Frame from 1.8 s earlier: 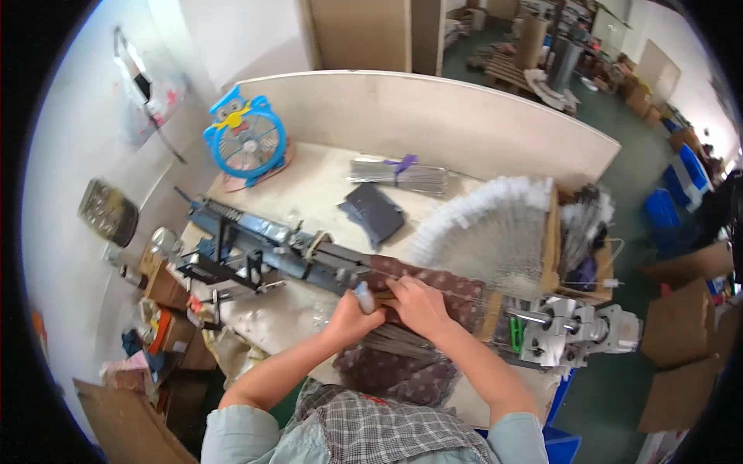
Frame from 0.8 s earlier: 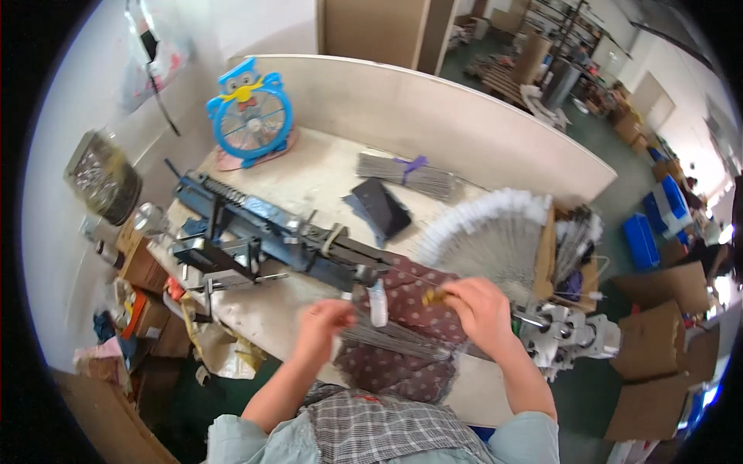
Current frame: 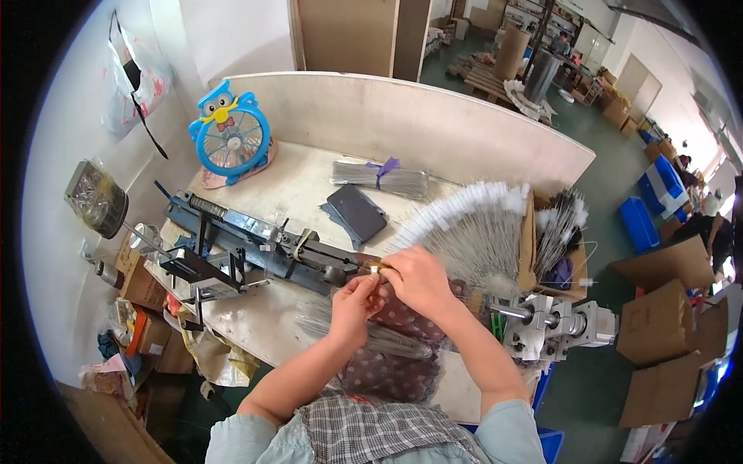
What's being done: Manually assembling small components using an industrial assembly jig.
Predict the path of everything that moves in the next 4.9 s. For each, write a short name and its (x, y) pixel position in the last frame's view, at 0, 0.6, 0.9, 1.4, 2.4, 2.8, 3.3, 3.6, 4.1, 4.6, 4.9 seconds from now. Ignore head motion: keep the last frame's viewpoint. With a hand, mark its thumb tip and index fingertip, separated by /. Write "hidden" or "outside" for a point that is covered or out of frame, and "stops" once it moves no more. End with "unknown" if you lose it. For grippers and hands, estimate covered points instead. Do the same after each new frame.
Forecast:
yellow brass bristle comb tool: (376, 266) (383, 277) (379, 271) (379, 268) (382, 278) (373, 293) stops
white-wrapped clamp lever: (351, 301) (351, 301) (351, 301) (351, 301) (351, 301) (351, 301) (351, 301) (351, 301) (314, 282) (308, 282) (308, 282)
wire brush stem: (453, 292) (453, 292) (453, 292) (453, 292) (453, 292) (453, 292) (453, 292) (453, 292) (453, 292) (420, 287) hidden
wire brush stem: hidden hidden hidden hidden hidden hidden hidden hidden (411, 340) (463, 251) (457, 283)
white bristle tuft: (375, 270) (366, 269) (367, 270) (368, 273) (378, 273) (390, 275) (390, 275) (390, 275) (390, 275) (392, 281) hidden
left hand: (373, 276)/(379, 280) (353, 270)/(373, 273) (370, 278)/(374, 279) (371, 277)/(377, 277) (353, 273)/(373, 282) (348, 295)/(360, 289) (169, 305)/(178, 308) (261, 313)/(272, 312) (307, 280)/(335, 295) (466, 305)/(469, 293) (436, 285)/(436, 284)
right hand: (388, 269)/(390, 262) (376, 281)/(380, 261) (386, 285)/(383, 272) (390, 287)/(388, 273) (409, 294)/(411, 284) (421, 331)/(422, 325) (431, 342)/(435, 340) (437, 350)/(437, 344) (460, 346)/(454, 338) (495, 283)/(495, 274) (478, 302)/(480, 298)

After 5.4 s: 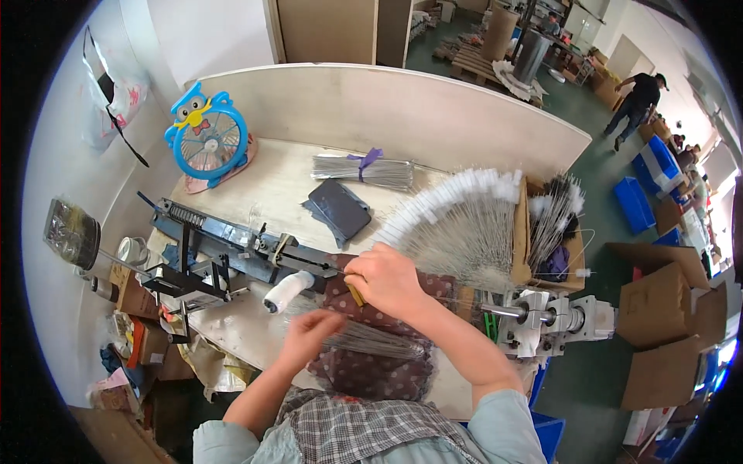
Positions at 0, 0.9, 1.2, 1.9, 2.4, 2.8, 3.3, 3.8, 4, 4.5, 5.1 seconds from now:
yellow brass bristle comb tool: (356, 295) (353, 292) (369, 307) (391, 280) (385, 293) (363, 281) (364, 279) (353, 276) (355, 272) (353, 273) (359, 285)
white-wrapped clamp lever: (287, 291) (329, 301) (333, 307) stops
wire brush stem: (424, 296) (399, 289) stops
white bristle tuft: hidden hidden hidden (319, 306) (358, 277) (334, 282) (329, 277) (332, 286) (328, 285) (322, 283) (355, 288)
left hand: (335, 315)/(340, 315) (347, 309)/(342, 310) (269, 298)/(276, 298) (338, 308)/(345, 313) (363, 282)/(372, 285) (349, 281)/(363, 286) (345, 279)/(359, 277) (353, 280)/(354, 279) (354, 280)/(357, 278) (358, 280)/(360, 275) (323, 280)/(357, 278)
right hand: (350, 279)/(353, 277) (363, 305)/(364, 290) (363, 312)/(369, 303) (400, 285)/(399, 275) (402, 294)/(401, 282) (369, 274)/(371, 270) (362, 284)/(362, 266) (372, 288)/(368, 273) (373, 288)/(367, 274) (374, 287)/(370, 273) (393, 300)/(393, 290)

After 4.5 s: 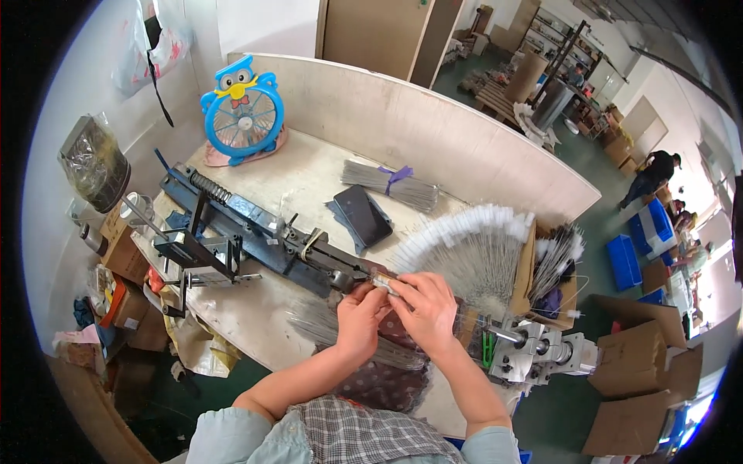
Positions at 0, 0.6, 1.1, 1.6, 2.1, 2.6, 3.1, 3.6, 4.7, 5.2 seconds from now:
yellow brass bristle comb tool: (382, 281) (383, 293) (380, 294) (380, 294) (380, 294) (380, 294) (380, 294) hidden (369, 305) (385, 323)
white-wrapped clamp lever: (359, 309) (359, 309) (359, 309) (359, 309) (343, 304) (293, 275) (293, 275) (301, 286) (352, 310) (352, 310)
wire brush stem: (424, 302) (424, 302) (424, 302) (424, 302) (424, 302) (460, 328) hidden hidden hidden hidden
wire brush stem: hidden hidden hidden hidden (403, 359) (511, 284) (448, 298) (437, 315) (418, 301) (418, 301)
white bristle tuft: (382, 283) (416, 291) (416, 291) (416, 291) (416, 291) hidden hidden hidden hidden hidden
left hand: (380, 288)/(381, 284) (346, 282)/(375, 286) (188, 293)/(197, 292) (209, 305)/(218, 301) (353, 282)/(369, 297) (452, 347)/(453, 338) (453, 302)/(458, 294) (304, 290)/(323, 307) (317, 296)/(313, 296) (241, 284)/(246, 287)
right hand: (395, 298)/(395, 284) (413, 312)/(415, 302) (412, 357)/(416, 356) (425, 360)/(428, 356) (441, 364)/(441, 359) (540, 321)/(536, 311) (475, 322)/(476, 315) (364, 282)/(368, 279) (375, 310)/(381, 303) (393, 325)/(401, 319)

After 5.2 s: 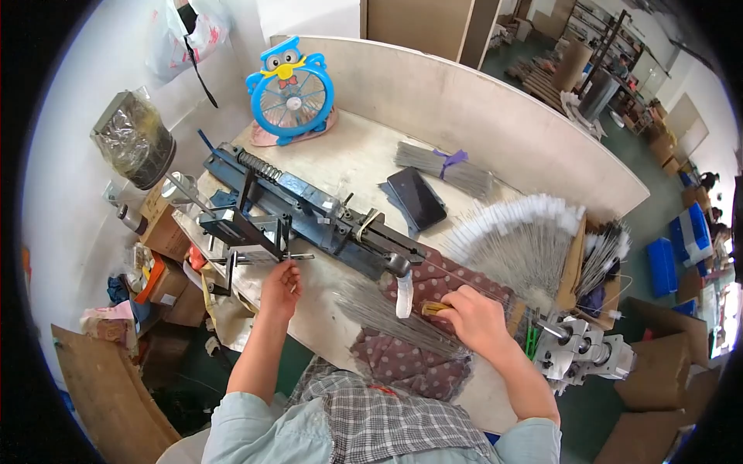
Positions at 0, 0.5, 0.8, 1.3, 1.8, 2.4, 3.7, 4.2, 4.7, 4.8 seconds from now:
yellow brass bristle comb tool: (435, 309) (474, 293) (469, 295) (440, 277) (443, 272) (436, 265) (438, 267) (439, 269) (436, 282) (427, 286)
white bristle tuft: (287, 259) (467, 286) (453, 270) (438, 267) (446, 265) (445, 268) (443, 270) (444, 269) (457, 273) (457, 273)
left hand: (287, 263)/(292, 267) (453, 290)/(458, 292) (434, 276)/(439, 277) (422, 270)/(436, 282) (418, 267)/(432, 272) (428, 274)/(434, 270) (416, 269)/(428, 270) (406, 263)/(429, 266) (410, 273)/(430, 274) (409, 287)/(418, 282)
right hand: (443, 311)/(451, 305) (482, 299)/(483, 288) (480, 298)/(482, 287) (447, 273)/(447, 268) (441, 278)/(447, 262) (449, 284)/(450, 271) (445, 286)/(452, 270) (455, 287)/(461, 272) (470, 299)/(473, 290) (475, 314)/(477, 304)

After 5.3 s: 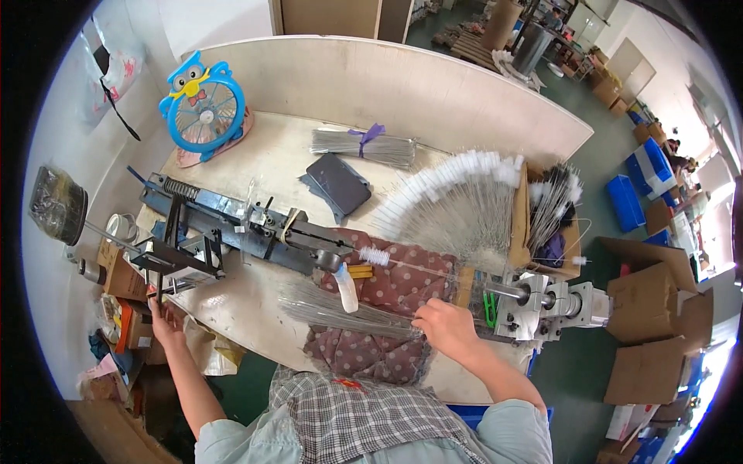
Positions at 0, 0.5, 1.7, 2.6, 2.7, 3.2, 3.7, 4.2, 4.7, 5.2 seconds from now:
yellow brass bristle comb tool: (360, 271) (360, 271) (360, 271) (360, 271) (360, 271) (360, 271) (365, 281) (378, 287) (378, 293) (407, 268)
white-wrapped clamp lever: (347, 289) (347, 289) (347, 289) (269, 258) (292, 264) (349, 287) (338, 285) stops
wire brush stem: hidden hidden (471, 233) (431, 273) (429, 273) (403, 264) stops
left hand: (153, 297)/(160, 299) (308, 294)/(316, 287) (466, 279)/(466, 272) (270, 256)/(296, 274) (297, 251)/(321, 276) (354, 277)/(355, 288) (282, 274)/(282, 275) (196, 314)/(193, 313) (233, 273)/(247, 277) (247, 276)/(252, 282)
right hand: (418, 323)/(422, 321) (431, 326)/(429, 319) (494, 259)/(494, 260) (350, 253)/(355, 249) (352, 251)/(357, 249) (377, 264)/(379, 256) (369, 287)/(374, 280) (382, 293)/(388, 284) (386, 298)/(388, 287) (422, 272)/(420, 260)

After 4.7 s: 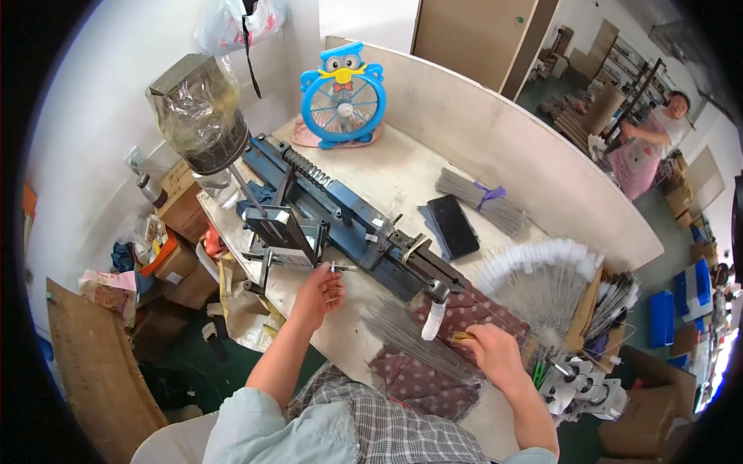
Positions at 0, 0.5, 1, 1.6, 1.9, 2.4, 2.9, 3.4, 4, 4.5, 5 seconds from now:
yellow brass bristle comb tool: (462, 336) (499, 323) (505, 328) (481, 291) (475, 309) (475, 305) (474, 299) (470, 297) (468, 296) (473, 298) (474, 299)
white bristle tuft: (333, 268) (338, 273) (489, 318) (468, 296) stops
left hand: (322, 268)/(333, 276) (339, 277)/(341, 284) (484, 321)/(487, 325) (463, 303)/(466, 308) (462, 304)/(468, 315) (447, 291)/(463, 298) (466, 304)/(471, 301) (457, 299)/(466, 301) (455, 299)/(463, 300) (464, 303)/(468, 300) (466, 306)/(466, 300)
right hand: (466, 342)/(471, 334) (507, 331)/(511, 321) (513, 334)/(514, 325) (488, 300)/(492, 294) (482, 304)/(481, 300) (468, 309)/(481, 293) (482, 318)/(487, 305) (474, 315)/(480, 301) (471, 312)/(477, 298) (478, 316)/(483, 302) (481, 316)/(486, 304)

